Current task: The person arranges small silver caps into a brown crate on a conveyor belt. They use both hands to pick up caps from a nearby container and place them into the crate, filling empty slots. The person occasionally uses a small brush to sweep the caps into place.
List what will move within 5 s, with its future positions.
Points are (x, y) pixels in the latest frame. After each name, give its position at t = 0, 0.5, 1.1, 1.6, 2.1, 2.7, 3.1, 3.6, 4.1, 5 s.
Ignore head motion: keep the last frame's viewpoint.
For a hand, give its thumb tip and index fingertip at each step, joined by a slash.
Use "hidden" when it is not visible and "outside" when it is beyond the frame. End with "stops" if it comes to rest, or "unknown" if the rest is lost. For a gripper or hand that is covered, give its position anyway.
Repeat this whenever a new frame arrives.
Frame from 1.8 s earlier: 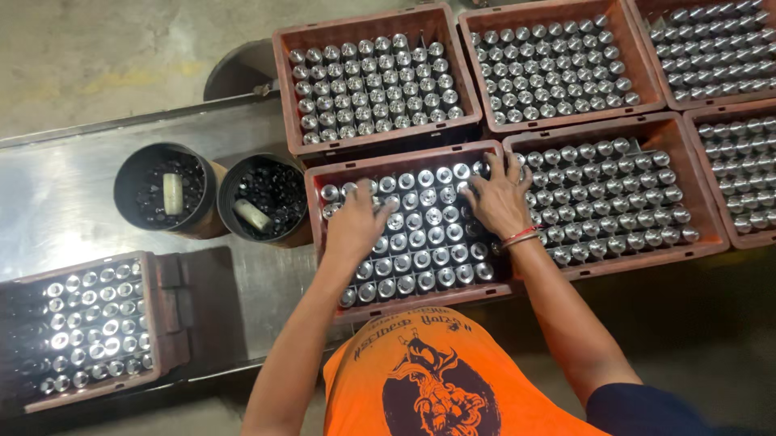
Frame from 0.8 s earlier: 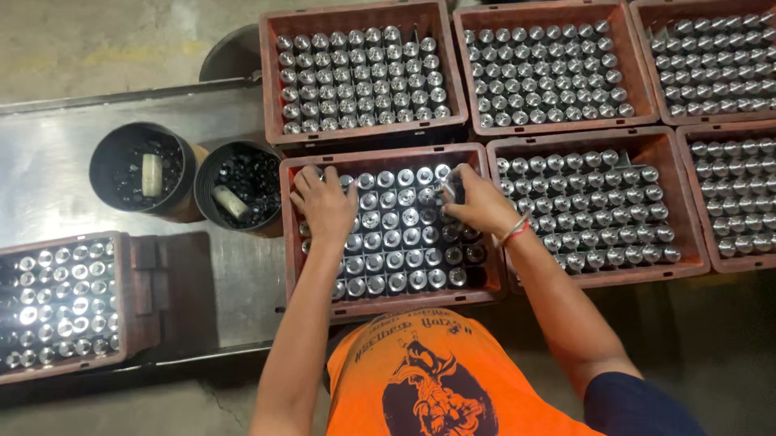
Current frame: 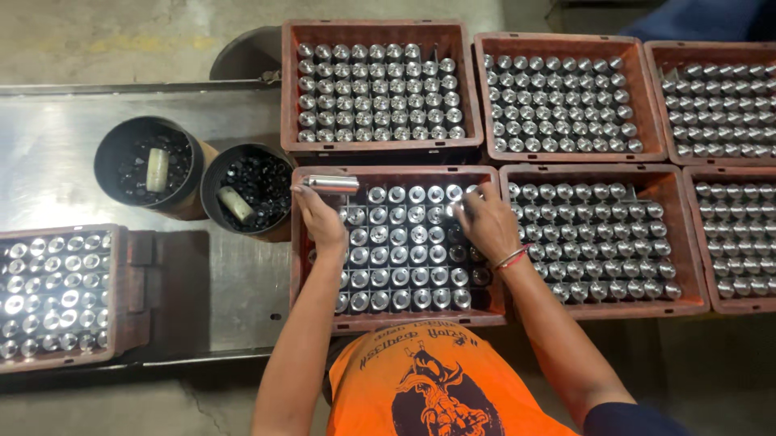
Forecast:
silver metal cylinder: (332, 184) (319, 194) hidden hidden hidden hidden hidden hidden hidden hidden
silver metal cylinder: hidden (455, 191) (506, 173) (455, 195) hidden hidden hidden hidden hidden hidden
silver metal cylinder: hidden hidden hidden hidden (439, 188) (454, 183) (454, 182) hidden hidden hidden
silver metal cylinder: hidden hidden hidden hidden hidden hidden (345, 189) (324, 178) (338, 185) hidden
silver metal cylinder: hidden hidden hidden hidden hidden hidden hidden hidden (418, 189) (462, 194)
left hand: (325, 172)/(323, 167) (363, 201)/(359, 189) (318, 188)/(306, 179) (261, 165)/(277, 164) (319, 190)/(321, 171) (326, 193)/(319, 172) (348, 191)/(335, 185) (307, 172)/(303, 169) (350, 196)/(330, 182) (387, 195)/(374, 189)
right hand: (451, 208)/(465, 203) (448, 191)/(467, 191) (533, 150)/(496, 157) (452, 195)/(463, 182) (437, 189)/(451, 184) (469, 173)/(474, 174) (447, 185)/(458, 172) (426, 194)/(437, 181) (410, 191)/(432, 185) (460, 174)/(447, 179)

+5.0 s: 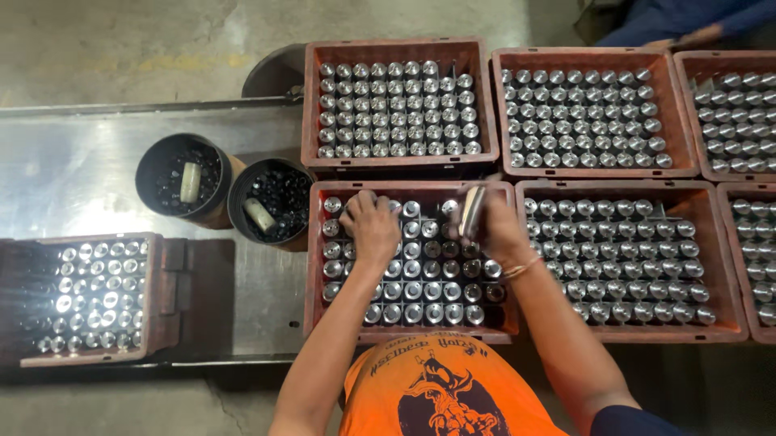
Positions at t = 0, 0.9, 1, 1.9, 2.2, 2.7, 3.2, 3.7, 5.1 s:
silver metal cylinder: hidden hidden hidden (394, 204) (413, 194) hidden hidden hidden hidden
silver metal cylinder: hidden hidden hidden hidden hidden (497, 226) (530, 217) hidden hidden
left hand: (398, 212)/(385, 206) (396, 209)/(400, 195) (406, 209)/(408, 203) (368, 181)/(392, 189) (416, 212)/(407, 189) (423, 222)/(423, 202) (417, 214)/(420, 198) (420, 231)/(409, 222) (422, 233)/(403, 211)
right hand: (469, 193)/(457, 197) (488, 210)/(503, 206) (486, 209)/(502, 204) (495, 210)/(503, 201) (493, 218)/(508, 212) (494, 231)/(501, 220) (530, 194)/(522, 191) (486, 235)/(499, 227) (489, 263)/(496, 252)

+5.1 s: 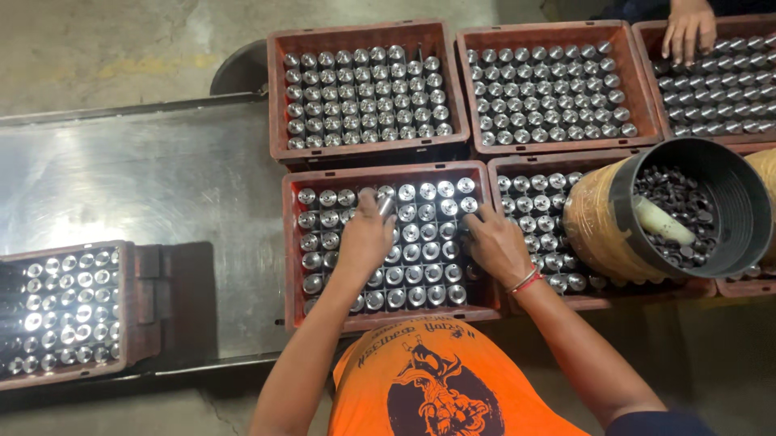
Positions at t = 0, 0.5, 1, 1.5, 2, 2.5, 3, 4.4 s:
silver metal cylinder: hidden hidden (476, 249) (492, 249) (508, 270) (504, 269) (495, 243) (493, 240)
left hand: (393, 213)/(373, 193) (398, 224)/(391, 203) (379, 220)/(366, 216) (355, 208)/(354, 202) (394, 221)/(387, 210) (432, 244)/(433, 226) (425, 236)/(426, 224) (432, 230)/(438, 223)
right hand: (462, 239)/(468, 226) (470, 232)/(471, 227) (468, 261)/(479, 247) (492, 257)/(499, 236) (518, 250)/(498, 254) (492, 267)/(498, 250) (484, 233)/(497, 223) (480, 218)/(490, 206)

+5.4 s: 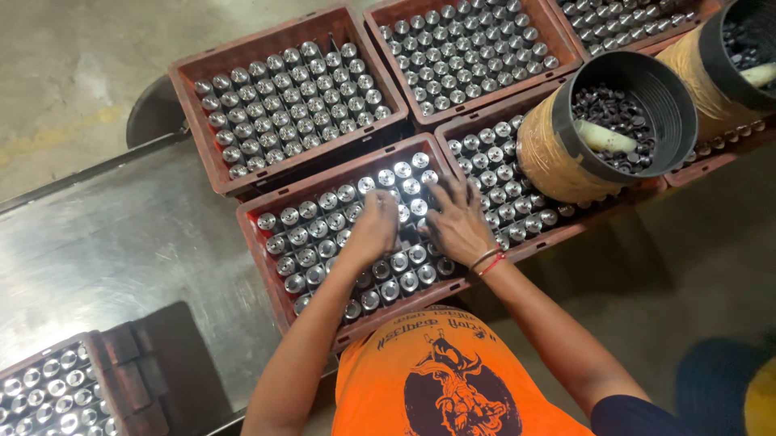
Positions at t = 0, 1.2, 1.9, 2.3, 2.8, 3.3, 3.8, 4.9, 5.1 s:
left hand: (390, 202)/(388, 205) (388, 240)/(379, 233) (390, 250)/(389, 241) (378, 253)/(355, 242) (343, 230)/(343, 230) (369, 231)/(343, 206) (382, 251)/(372, 236) (369, 238)/(352, 239) (370, 239)/(355, 240)
right hand: (428, 230)/(441, 228) (423, 240)/(430, 222) (462, 223)/(455, 217) (434, 254)/(437, 231) (445, 245)/(457, 233) (452, 245)/(453, 233) (459, 236)/(457, 220) (410, 267)/(420, 252) (426, 247)/(424, 237)

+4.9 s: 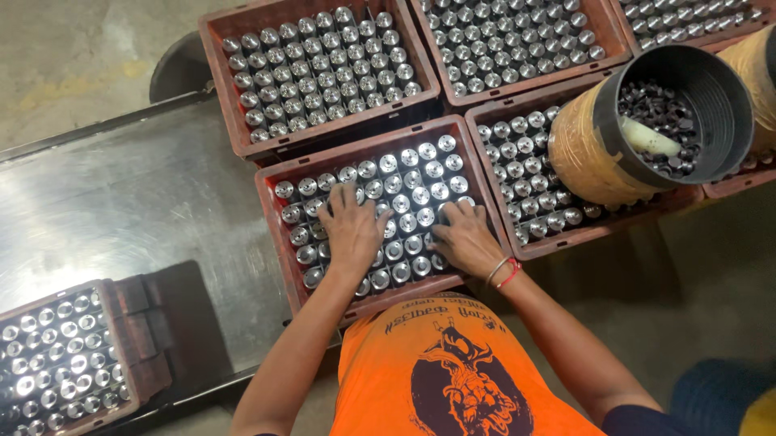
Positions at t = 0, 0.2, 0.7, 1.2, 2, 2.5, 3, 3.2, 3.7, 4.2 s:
left hand: (389, 217)/(371, 216) (390, 218)/(374, 217) (335, 177)/(363, 179) (396, 217)/(390, 201) (397, 250)/(393, 237) (396, 262)/(386, 237) (379, 268)/(371, 249) (378, 267)/(370, 256) (335, 225)/(342, 226) (386, 261)/(375, 255)
right hand: (428, 251)/(439, 237) (450, 232)/(447, 222) (433, 253)/(429, 232) (409, 252)/(426, 233) (432, 227)/(432, 212) (415, 257)/(425, 238) (423, 270)/(430, 256) (459, 225)/(445, 226) (421, 277)/(431, 256) (438, 272)/(449, 252)

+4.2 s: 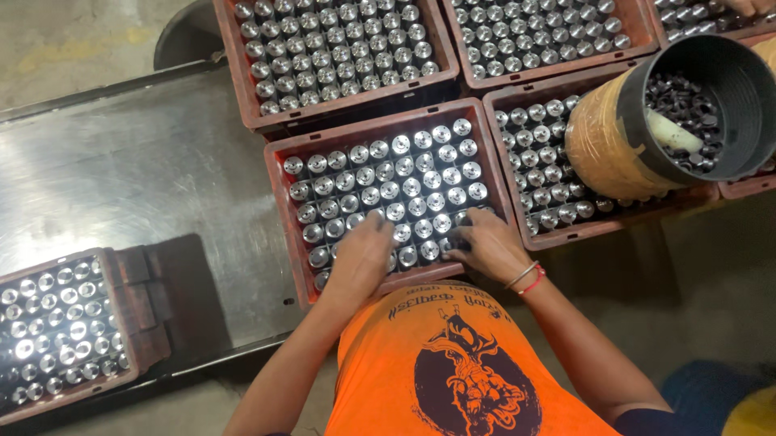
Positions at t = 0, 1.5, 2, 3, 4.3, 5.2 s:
left hand: (398, 242)/(387, 235) (358, 209)/(341, 204) (354, 209)/(346, 203) (363, 204)/(353, 188) (366, 226)/(347, 203) (372, 259)/(353, 246)
right hand: (449, 256)/(461, 237) (445, 257)/(454, 244) (447, 259)/(449, 243) (448, 255)/(454, 237) (472, 254)/(474, 228) (461, 252)/(471, 232)

